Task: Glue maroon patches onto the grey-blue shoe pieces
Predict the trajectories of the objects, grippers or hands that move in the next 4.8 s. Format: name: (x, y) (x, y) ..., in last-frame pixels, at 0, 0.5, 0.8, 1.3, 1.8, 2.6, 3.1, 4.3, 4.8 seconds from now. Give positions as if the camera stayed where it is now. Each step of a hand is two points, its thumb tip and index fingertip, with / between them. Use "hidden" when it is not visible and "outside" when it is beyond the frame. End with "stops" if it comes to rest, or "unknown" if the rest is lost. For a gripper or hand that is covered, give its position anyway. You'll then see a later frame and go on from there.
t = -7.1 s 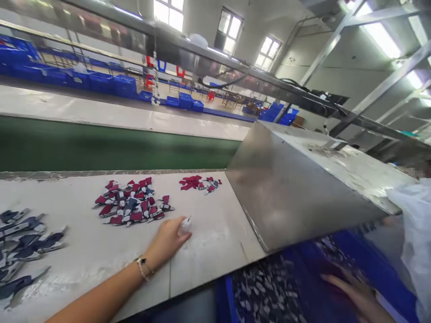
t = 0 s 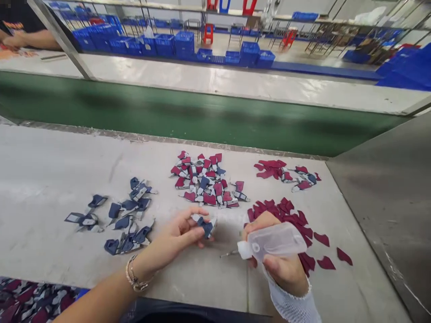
clear plastic glue bottle: (273, 242) (244, 250) (239, 249) (240, 247) (240, 251) (242, 266) (247, 267) (246, 225) (227, 229)
grey-blue shoe piece: (206, 227) (206, 238) (206, 239) (206, 237) (206, 240) (207, 242) (207, 242) (200, 239) (197, 262)
left hand: (206, 233)/(208, 217) (216, 252)/(208, 234) (215, 253)/(210, 235) (215, 252)/(209, 234) (214, 255)/(209, 237) (211, 256)/(209, 237) (212, 255)/(208, 237) (210, 254)/(200, 234) (198, 269)/(195, 260)
right hand: (260, 260)/(248, 233) (219, 249)/(228, 237) (216, 248)/(227, 239) (215, 245)/(224, 237) (215, 252)/(225, 244) (216, 267)/(228, 260) (220, 261)/(230, 259) (242, 239)/(241, 211) (247, 234)/(243, 220)

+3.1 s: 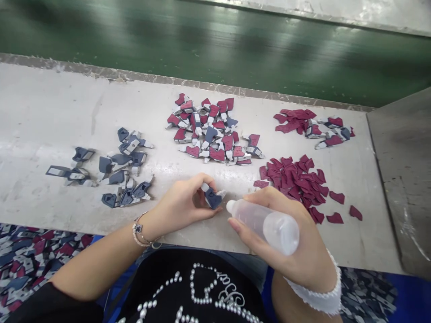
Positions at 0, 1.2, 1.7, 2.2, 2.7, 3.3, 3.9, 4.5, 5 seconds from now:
clear plastic glue bottle: (266, 225) (266, 182) (238, 187) stops
grey-blue shoe piece: (213, 197) (206, 195) (203, 216) (213, 220) (216, 215) (217, 214) (218, 217) (229, 222) (232, 228)
maroon patch: hidden hidden (268, 185) (262, 197) (265, 227) (291, 137) (284, 130) stops
maroon patch: hidden hidden hidden hidden hidden hidden (281, 171) (247, 245) (238, 231)
left hand: (219, 210)/(215, 193) (218, 210)/(206, 190) (204, 223)/(201, 214) (218, 228)/(211, 218) (221, 224)/(214, 214) (220, 223)/(215, 213) (220, 223)/(215, 214) (232, 229)/(226, 220) (235, 233)/(229, 226)
right hand: (232, 219)/(244, 218) (260, 197)/(261, 165) (258, 190)/(256, 177) (262, 200)/(260, 200) (267, 226)/(264, 221) (295, 145)/(297, 135) (284, 174)/(286, 175) (252, 242)/(248, 237) (245, 229)/(247, 235)

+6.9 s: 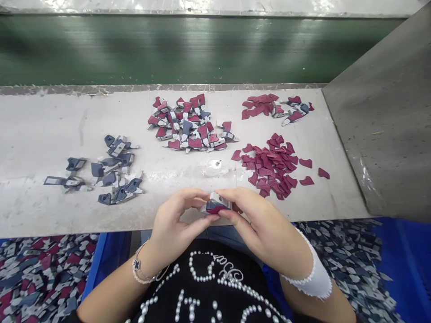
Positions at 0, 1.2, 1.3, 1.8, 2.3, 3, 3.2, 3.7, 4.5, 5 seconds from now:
clear plastic glue bottle: (215, 167) (215, 167) (215, 167) (215, 167) (215, 167) (215, 167) (215, 167) (215, 167) (219, 166) (263, 182)
grey-blue shoe piece: (215, 204) (218, 229) (218, 234) (222, 217) (219, 221) (214, 214) (216, 217) (259, 142) (195, 159) (195, 159)
grey-blue shoe piece: (133, 185) (133, 185) (133, 185) (133, 185) (133, 185) (133, 185) (133, 185) (144, 189) (161, 196) (193, 185)
maroon patch: (215, 209) hidden hidden (220, 225) (218, 221) (216, 216) (217, 222) (207, 193) (196, 157) (196, 157)
left hand: (214, 216)/(209, 200) (213, 237)/(216, 226) (213, 238)/(216, 227) (218, 233)/(216, 213) (216, 225)/(207, 228) (215, 229)/(214, 210) (213, 228)/(212, 218) (161, 177)/(160, 165) (166, 204)/(165, 176) (184, 187)/(183, 182)
right hand: (223, 210)/(212, 199) (227, 242)/(216, 230) (227, 243)/(215, 234) (229, 226)/(219, 212) (219, 228)/(212, 228) (219, 213)/(214, 213) (220, 224)/(212, 214) (251, 139)/(251, 139) (220, 168)/(218, 147) (255, 205)/(237, 181)

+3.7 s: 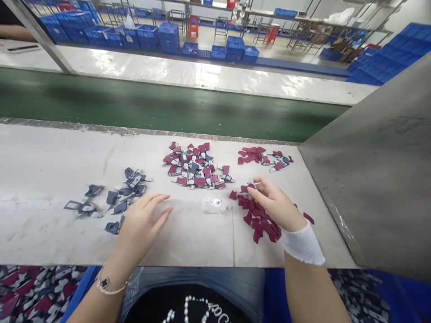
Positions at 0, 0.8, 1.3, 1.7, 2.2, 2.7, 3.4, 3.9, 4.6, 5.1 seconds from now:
clear plastic glue bottle: (214, 205) (220, 204) (254, 222) (245, 230) (241, 243) (245, 247) (245, 258) (249, 264) (248, 263) (253, 258)
grey-blue shoe piece: (252, 187) (199, 195) stops
grey-blue shoe piece: (151, 220) (165, 228) (197, 220) (202, 216) (205, 228) (207, 232) stops
maroon patch: (208, 228) (200, 194) stops
left hand: (170, 210)/(170, 198) (168, 237)/(171, 208) (190, 220)/(188, 216) (201, 217)/(201, 202) (214, 241)/(209, 216) (214, 246)/(209, 219) (214, 249)/(209, 221) (213, 250)/(210, 222) (210, 247)/(208, 220) (210, 245)/(208, 221)
right hand: (246, 185)/(245, 184) (221, 206)/(220, 187) (248, 241)/(235, 219) (227, 244)/(227, 219) (215, 243)/(224, 233) (218, 247)/(226, 237) (216, 255)/(230, 248) (219, 263)/(234, 254) (219, 262)/(231, 255) (227, 252)/(236, 250)

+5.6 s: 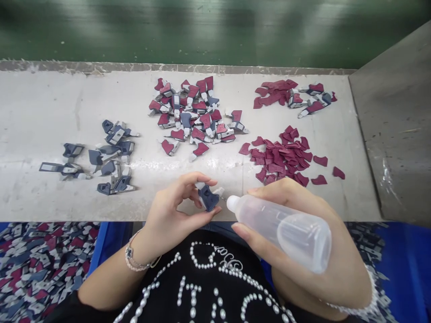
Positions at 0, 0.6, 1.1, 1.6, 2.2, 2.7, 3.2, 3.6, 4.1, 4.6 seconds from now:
clear plastic glue bottle: (283, 231) (267, 181) (211, 172) stops
grey-blue shoe piece: (209, 196) (196, 195) (187, 187) (195, 201) (207, 199) (211, 198) (213, 200) (212, 201) (212, 210) (213, 213)
maroon patch: (244, 148) (244, 148) (244, 148) (240, 144) (221, 206) (227, 207) (218, 202) (216, 203) (217, 214) (216, 218)
left hand: (218, 211)/(210, 181) (211, 210)/(188, 186) (196, 195)/(189, 185) (201, 210)/(192, 200) (210, 205)/(204, 197) (213, 206)/(206, 198) (214, 207)/(210, 199) (215, 211)/(211, 204) (216, 221)/(212, 212) (217, 224)/(214, 216)
right hand: (237, 223)/(255, 218) (248, 216)/(252, 157) (226, 172)/(216, 154) (242, 150)/(244, 154) (224, 210)/(223, 217) (229, 207)/(233, 212) (222, 202)/(228, 205) (219, 206)/(230, 204) (221, 207)/(211, 204) (222, 209)/(216, 209)

